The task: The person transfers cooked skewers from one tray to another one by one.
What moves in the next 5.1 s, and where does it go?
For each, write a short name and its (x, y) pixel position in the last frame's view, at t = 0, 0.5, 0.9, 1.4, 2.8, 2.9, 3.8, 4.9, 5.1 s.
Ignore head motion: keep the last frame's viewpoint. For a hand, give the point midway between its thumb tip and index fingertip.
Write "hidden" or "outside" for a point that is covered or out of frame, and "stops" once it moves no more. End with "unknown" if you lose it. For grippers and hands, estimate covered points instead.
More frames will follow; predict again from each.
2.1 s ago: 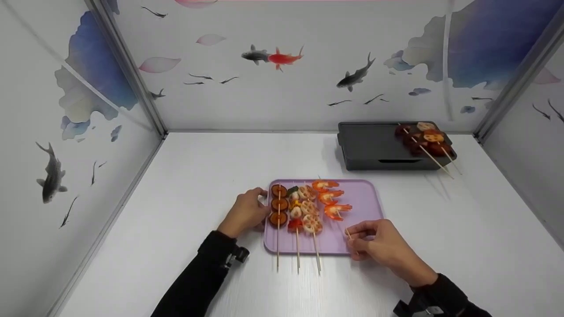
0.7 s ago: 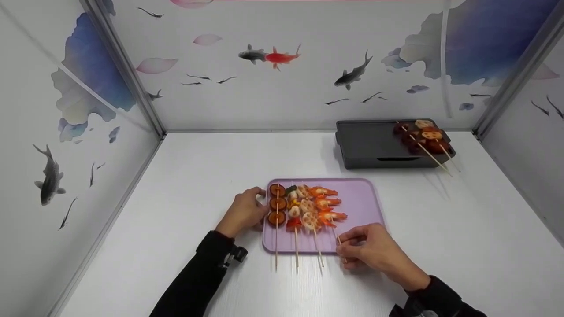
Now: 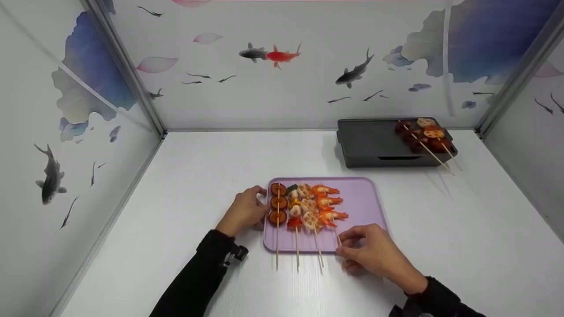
right hand: (341, 247) (341, 248) (341, 247) (342, 244) (351, 230) (352, 228) (360, 215) (374, 195) (378, 190)

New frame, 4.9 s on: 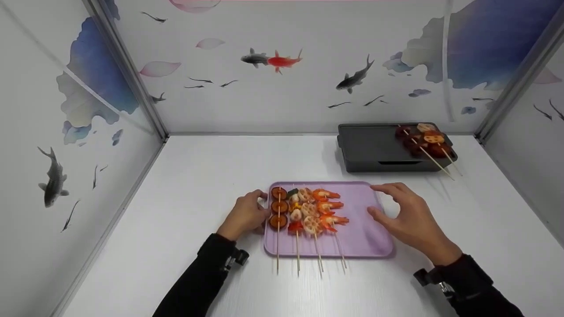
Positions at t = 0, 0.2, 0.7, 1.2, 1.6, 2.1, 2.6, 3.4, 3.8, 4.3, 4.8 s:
right hand: (374, 200) (378, 195) (389, 184) (405, 175) (416, 169) (425, 165) (431, 164) (433, 167) (434, 171) stops

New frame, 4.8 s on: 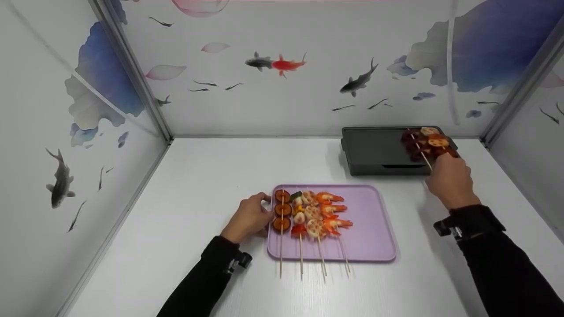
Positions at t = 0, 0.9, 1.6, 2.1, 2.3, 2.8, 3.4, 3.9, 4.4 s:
dark red octopus skewer: (417, 145) (416, 143) (405, 143) (397, 147) (395, 149) (392, 156) (387, 165) (380, 174) (375, 181)
right hand: (437, 177) (434, 178) (421, 176) (412, 182) (411, 185) (409, 194) (404, 205) (400, 213) (397, 221)

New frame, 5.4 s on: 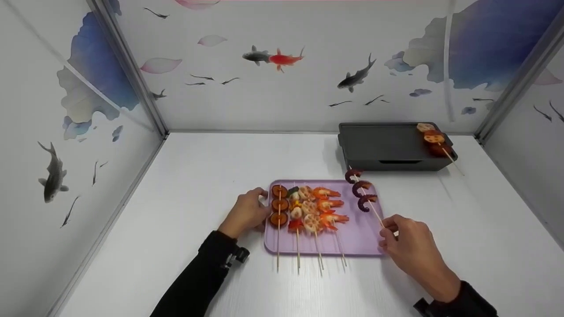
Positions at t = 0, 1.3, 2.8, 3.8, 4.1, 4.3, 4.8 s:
dark red octopus skewer: (361, 190) (350, 204) stops
right hand: (383, 230) (370, 241) (362, 245) (366, 235) (365, 229) (364, 226) (371, 212)

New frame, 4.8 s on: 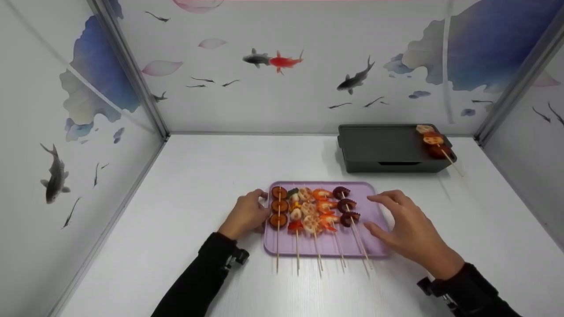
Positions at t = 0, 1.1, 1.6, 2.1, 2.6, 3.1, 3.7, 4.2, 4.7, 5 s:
right hand: (370, 213) (396, 185) (410, 174) (423, 167) (433, 163) (446, 160) (450, 163) (440, 165) (436, 167) (434, 167)

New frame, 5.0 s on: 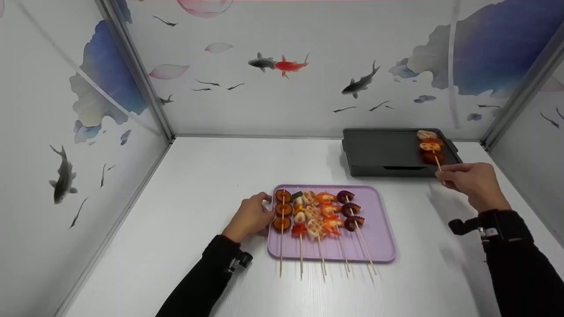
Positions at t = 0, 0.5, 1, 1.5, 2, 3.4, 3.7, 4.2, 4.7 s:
lotus root and mushroom skewer: (430, 146) (423, 145) (413, 145) (406, 149) (399, 156) (387, 180) (383, 185) (379, 194) (375, 201)
right hand: (440, 172) (434, 172) (425, 175) (418, 183) (413, 193) (402, 221) (401, 228) (398, 239) (395, 244)

